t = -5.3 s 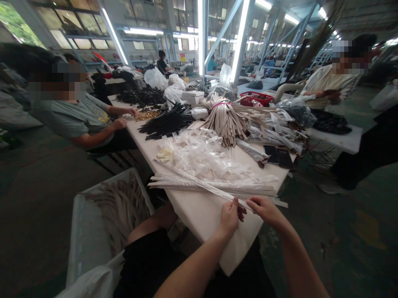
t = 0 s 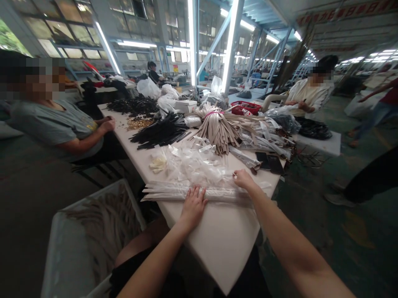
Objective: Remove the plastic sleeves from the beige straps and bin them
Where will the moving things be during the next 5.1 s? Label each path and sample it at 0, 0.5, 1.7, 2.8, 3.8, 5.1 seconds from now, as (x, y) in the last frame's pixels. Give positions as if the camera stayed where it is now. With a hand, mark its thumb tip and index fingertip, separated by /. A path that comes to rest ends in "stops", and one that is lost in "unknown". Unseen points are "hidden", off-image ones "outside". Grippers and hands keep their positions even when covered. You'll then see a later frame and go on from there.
beige strap: (262, 232) (242, 224) (252, 238) (215, 207) (215, 210) (224, 217)
clear plastic sleeve: (233, 176) (216, 192) (193, 181) (190, 185) (194, 180) (188, 188)
left hand: (206, 200)/(207, 190) (217, 190)/(222, 192) (169, 157)/(165, 155) (206, 197)/(207, 198) (208, 198)/(208, 201) (210, 203)/(211, 206)
right hand: (237, 180)/(235, 176) (217, 197)/(220, 197) (228, 208)/(231, 214) (215, 206)/(212, 210) (212, 209)/(212, 216) (225, 218)/(225, 226)

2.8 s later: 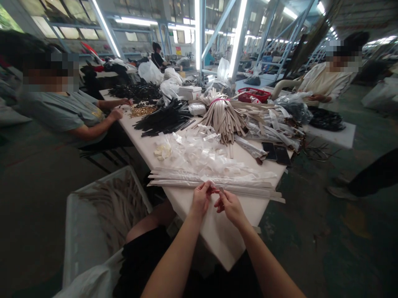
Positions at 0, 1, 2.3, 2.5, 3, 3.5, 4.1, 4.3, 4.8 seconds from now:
beige strap: (219, 193) (220, 196) (230, 204) (227, 202) (232, 207) (231, 205) (226, 202) stops
clear plastic sleeve: (194, 171) (200, 166) (194, 175) (198, 177) (196, 183) (195, 185) (196, 186) (196, 186) (201, 189)
left hand: (211, 183)/(211, 184) (212, 184)/(212, 187) (215, 189)/(215, 192) (223, 196)/(224, 200) (223, 197)/(223, 203) (224, 199)/(225, 206) (234, 204)/(236, 211) (229, 201)/(233, 206) (243, 206)/(244, 212)
right hand: (220, 192)/(215, 196) (216, 195)/(216, 202) (228, 204)/(228, 211) (227, 202)/(227, 211) (233, 208)/(233, 214) (237, 209)/(239, 216) (246, 211)/(248, 220) (249, 213)/(252, 222) (251, 213)/(251, 218)

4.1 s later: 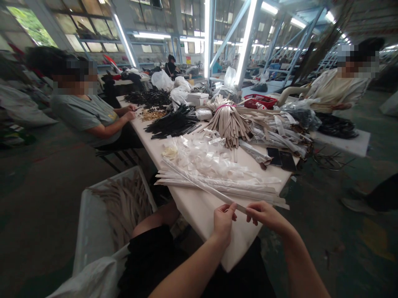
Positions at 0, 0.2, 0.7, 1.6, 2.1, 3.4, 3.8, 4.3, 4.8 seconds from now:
beige strap: (226, 200) (226, 201) (227, 200) (221, 186) (219, 183) (219, 183) hidden hidden hidden
clear plastic sleeve: (199, 183) (199, 183) (203, 186) (212, 184) (211, 181) (211, 181) hidden hidden hidden
clear plastic sleeve: hidden hidden hidden hidden (237, 167) (210, 195) (219, 202) (208, 207) (193, 192)
left hand: (235, 204)/(236, 211) (230, 201)/(234, 207) (243, 206)/(245, 213) (198, 180)/(197, 180) (217, 195)/(218, 196) (207, 186)/(205, 184) (217, 202)/(222, 205) (195, 182)/(197, 181) (156, 163)/(159, 162)
right hand: (246, 211)/(248, 221) (249, 214)/(252, 224) (251, 213)/(252, 219) (267, 193)/(265, 194) (237, 174)/(238, 175) (219, 213)/(220, 213) (221, 203)/(218, 208) (215, 222)/(214, 228) (234, 221)/(234, 227)

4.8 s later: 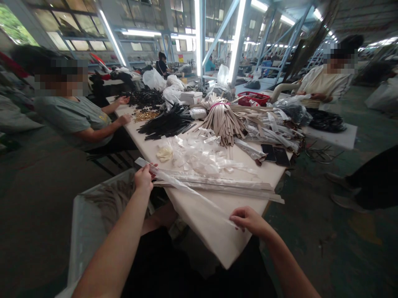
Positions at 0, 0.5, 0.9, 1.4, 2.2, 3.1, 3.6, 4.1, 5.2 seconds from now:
clear plastic sleeve: (190, 193) (182, 176) (179, 169) (178, 169) (177, 172) stops
beige strap: hidden hidden hidden (225, 136) (221, 156) (222, 158) (222, 160) stops
left hand: (150, 164)/(153, 164) (207, 190)/(209, 194) (207, 169)/(209, 171) (206, 170)/(207, 175) (208, 172)/(209, 174) (209, 177)/(207, 176) (208, 176)/(207, 179) (210, 177)/(212, 179) (206, 176)/(207, 178)
right hand: (231, 219)/(231, 224) (213, 187)/(213, 193) (216, 165)/(216, 168) (223, 144)/(225, 139) (215, 177)/(212, 182) (216, 182)/(214, 188) (213, 182)/(212, 185) (212, 179)/(210, 183) (214, 181)/(213, 187)

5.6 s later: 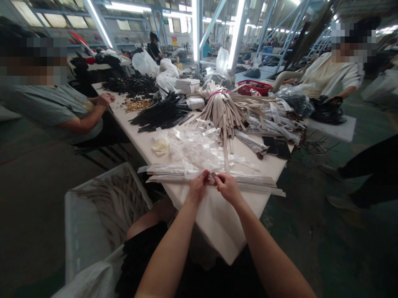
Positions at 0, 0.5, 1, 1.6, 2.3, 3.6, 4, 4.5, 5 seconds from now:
beige strap: (226, 157) (226, 157) (226, 157) (226, 157) (228, 159) (226, 172) stops
left hand: (207, 171)/(208, 174) (211, 173)/(208, 171) (209, 172)/(208, 176) (208, 171)/(208, 175) (208, 172)/(209, 175) (218, 171)/(218, 173) stops
right hand: (214, 177)/(214, 183) (216, 176)/(215, 182) (216, 176)/(215, 181) (215, 176)/(214, 182) (218, 179)/(219, 182) (227, 174)/(228, 179) (228, 174)/(229, 179) (229, 174)/(232, 179) (229, 172)/(230, 176)

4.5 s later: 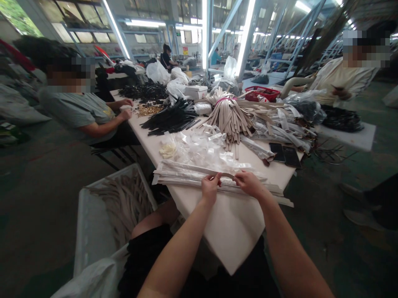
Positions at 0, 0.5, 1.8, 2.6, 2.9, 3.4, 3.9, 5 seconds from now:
clear plastic sleeve: (183, 168) (183, 169) (192, 173) (197, 170) (196, 174) (194, 174) (195, 169) (195, 175)
beige strap: (229, 175) (229, 176) (233, 183) (233, 181) (233, 185) (231, 183) (231, 180) (229, 187)
left hand: (222, 175)/(221, 179) (220, 173)/(219, 178) (235, 179)/(236, 185) (228, 176)/(229, 182) (226, 181)/(228, 185) (228, 180)/(230, 188) (228, 179)/(228, 182) (232, 182)/(232, 189)
right hand: (232, 179)/(236, 185) (233, 177)/(234, 182) (242, 183)/(245, 190) (239, 182)/(241, 189) (240, 186)/(243, 194) (233, 188)/(232, 184) (235, 180)/(238, 188) (240, 191)/(243, 198)

